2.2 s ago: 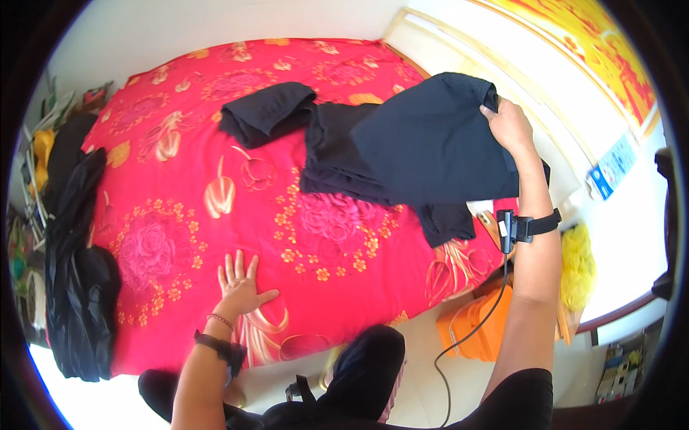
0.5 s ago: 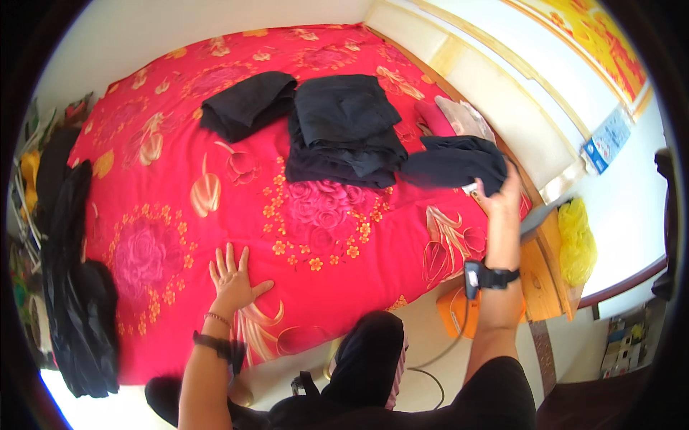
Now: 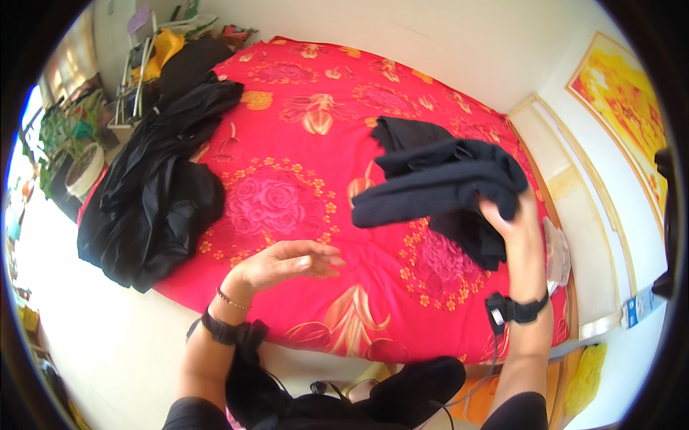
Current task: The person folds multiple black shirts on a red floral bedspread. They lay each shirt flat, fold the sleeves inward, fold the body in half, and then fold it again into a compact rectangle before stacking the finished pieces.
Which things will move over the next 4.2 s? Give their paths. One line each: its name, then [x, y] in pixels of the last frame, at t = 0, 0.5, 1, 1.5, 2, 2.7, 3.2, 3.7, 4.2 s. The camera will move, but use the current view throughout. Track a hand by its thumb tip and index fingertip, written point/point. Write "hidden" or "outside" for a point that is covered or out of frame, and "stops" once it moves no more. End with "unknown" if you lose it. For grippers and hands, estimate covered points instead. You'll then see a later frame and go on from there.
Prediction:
small folded black garment: [441, 181] [337, 124] [343, 132] stops
black trousers: [172, 210] [172, 210] [173, 215] [213, 230] [214, 217] [163, 200] stops
black T-shirt with white logo: hidden [127, 164] [127, 164] [127, 164] [127, 164] [131, 151] [148, 134] [268, 269] [389, 298]
left hand: [316, 261]/[340, 251] [272, 230]/[278, 223] [172, 251]/[161, 236] [300, 287]/[297, 282] [238, 242]/[216, 223] [109, 185]/[111, 183] [123, 123]/[122, 118] [342, 394]/[337, 395] [279, 238]/[253, 220]
right hand: [505, 161]/[498, 157] [385, 129]/[377, 139] [313, 248]/[310, 245] [284, 245]/[293, 231] [255, 272]/[249, 262] [247, 279]/[248, 247] [251, 276]/[253, 246] [399, 254]/[382, 248] [513, 331]/[519, 323]

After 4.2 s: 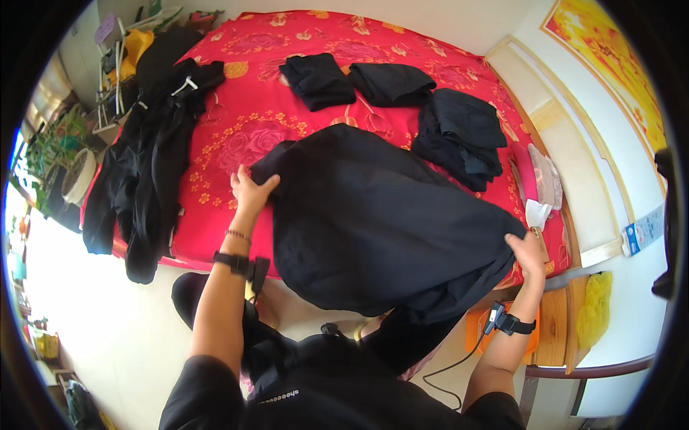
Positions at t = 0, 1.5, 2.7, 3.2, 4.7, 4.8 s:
black T-shirt with white logo: [382, 220] [487, 273] [445, 292] [475, 292] [481, 220] [480, 235]
left hand: [271, 179]/[245, 168] [441, 138]/[453, 146] [381, 173]/[384, 173] [419, 163]/[436, 160] unknown
right hand: [508, 239]/[513, 233] [612, 286]/[619, 258] [537, 204]/[531, 208] [604, 226]/[599, 214] unknown

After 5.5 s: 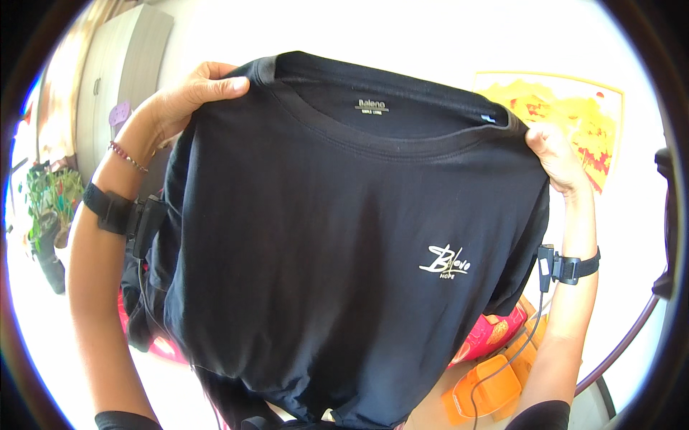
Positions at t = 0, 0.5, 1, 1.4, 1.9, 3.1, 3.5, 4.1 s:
black T-shirt with white logo: [344, 253] [322, 305] outside outside outside hidden hidden hidden
left hand: [252, 79]/[258, 90] [220, 78]/[219, 76] [201, 212]/[187, 165] outside outside unknown
right hand: [519, 133]/[513, 134] [497, 139]/[491, 128] [487, 240]/[468, 200] outside/[526, 429] outside unknown

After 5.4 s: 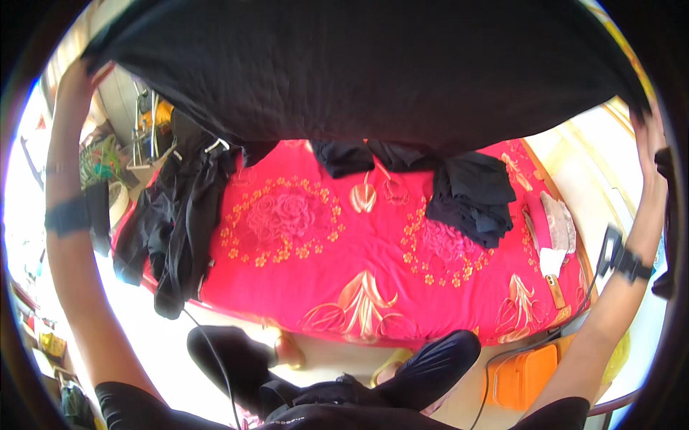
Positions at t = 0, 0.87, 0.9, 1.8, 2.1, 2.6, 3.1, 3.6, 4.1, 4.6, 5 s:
black T-shirt with white logo: [361, 70] [343, 302] [342, 301] [342, 285] [346, 279] [345, 270] [345, 269] [345, 282] [325, 290] [314, 288] [303, 288]
left hand: [93, 54]/[104, 44] [181, 366]/[196, 356] [186, 370]/[199, 360] [275, 266]/[273, 244] [321, 246]/[318, 229] [361, 243]/[338, 213] [362, 243]/[338, 214] [320, 236]/[317, 228] [251, 316]/[236, 310] [269, 349]/[266, 345] [240, 361]/[236, 353]
right hand: [641, 104]/[634, 87] [498, 388]/[493, 381] [497, 390]/[493, 383] [462, 221]/[464, 223] [415, 202]/[416, 192] [387, 184]/[390, 187] [394, 187]/[395, 177] [453, 219]/[456, 213] [285, 199]/[288, 173] [266, 197]/[268, 189] [292, 168]/[285, 168]

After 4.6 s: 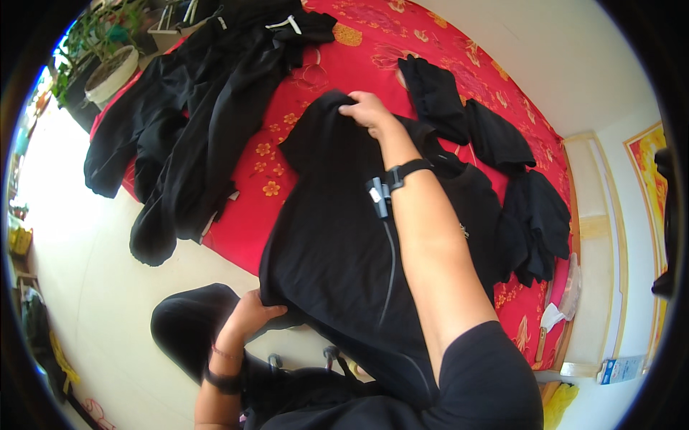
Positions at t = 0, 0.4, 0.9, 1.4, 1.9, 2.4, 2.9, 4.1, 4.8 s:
black T-shirt with white logo: [355, 242] [355, 246] [426, 288] [426, 284] [421, 290] [427, 317] [417, 329] [431, 298] [449, 281]
left hand: [284, 311]/[277, 301] [253, 335]/[248, 320] [391, 382]/[394, 378] [338, 322]/[337, 314] [337, 355]/[333, 336] [337, 418]/[332, 404] [321, 425]/[321, 428] [444, 161]/[420, 171] [475, 175]/[477, 177]
right hand: [339, 107]/[343, 98] [393, 89]/[383, 84] [489, 183]/[480, 185] [423, 347]/[429, 332] [378, 367]/[387, 371] [427, 399]/[415, 392] [412, 391]/[409, 397] [425, 251]/[458, 235] [446, 253]/[457, 234]

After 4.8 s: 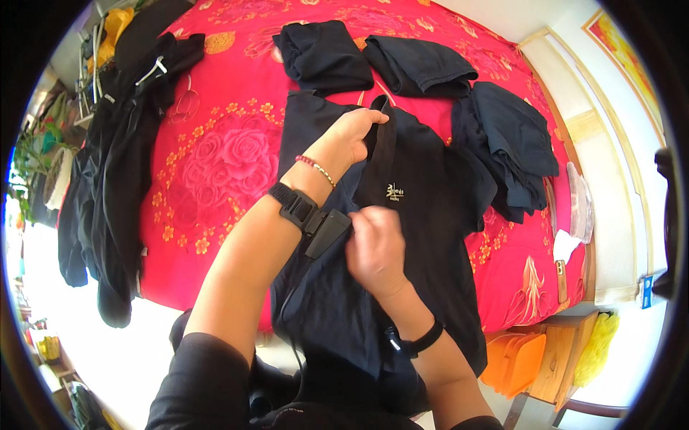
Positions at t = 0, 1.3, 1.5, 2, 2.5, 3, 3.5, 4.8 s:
black T-shirt with white logo: [377, 263] [371, 252] [370, 251] [363, 251] [359, 249] [359, 242] [359, 242] [379, 258]
left hand: [383, 117]/[390, 118] [347, 143]/[346, 149] [332, 133]/[334, 136] [380, 209]/[391, 177] [373, 268]/[389, 223] [339, 208]/[328, 144] [340, 214]/[322, 146] [355, 144]/[354, 138]
right hand: [359, 230]/[356, 206] [362, 218]/[352, 195] [364, 224]/[352, 200] [380, 141]/[375, 138] [373, 132]/[378, 136] [352, 202]/[345, 144] [387, 167]/[386, 129] [381, 278]/[385, 244]

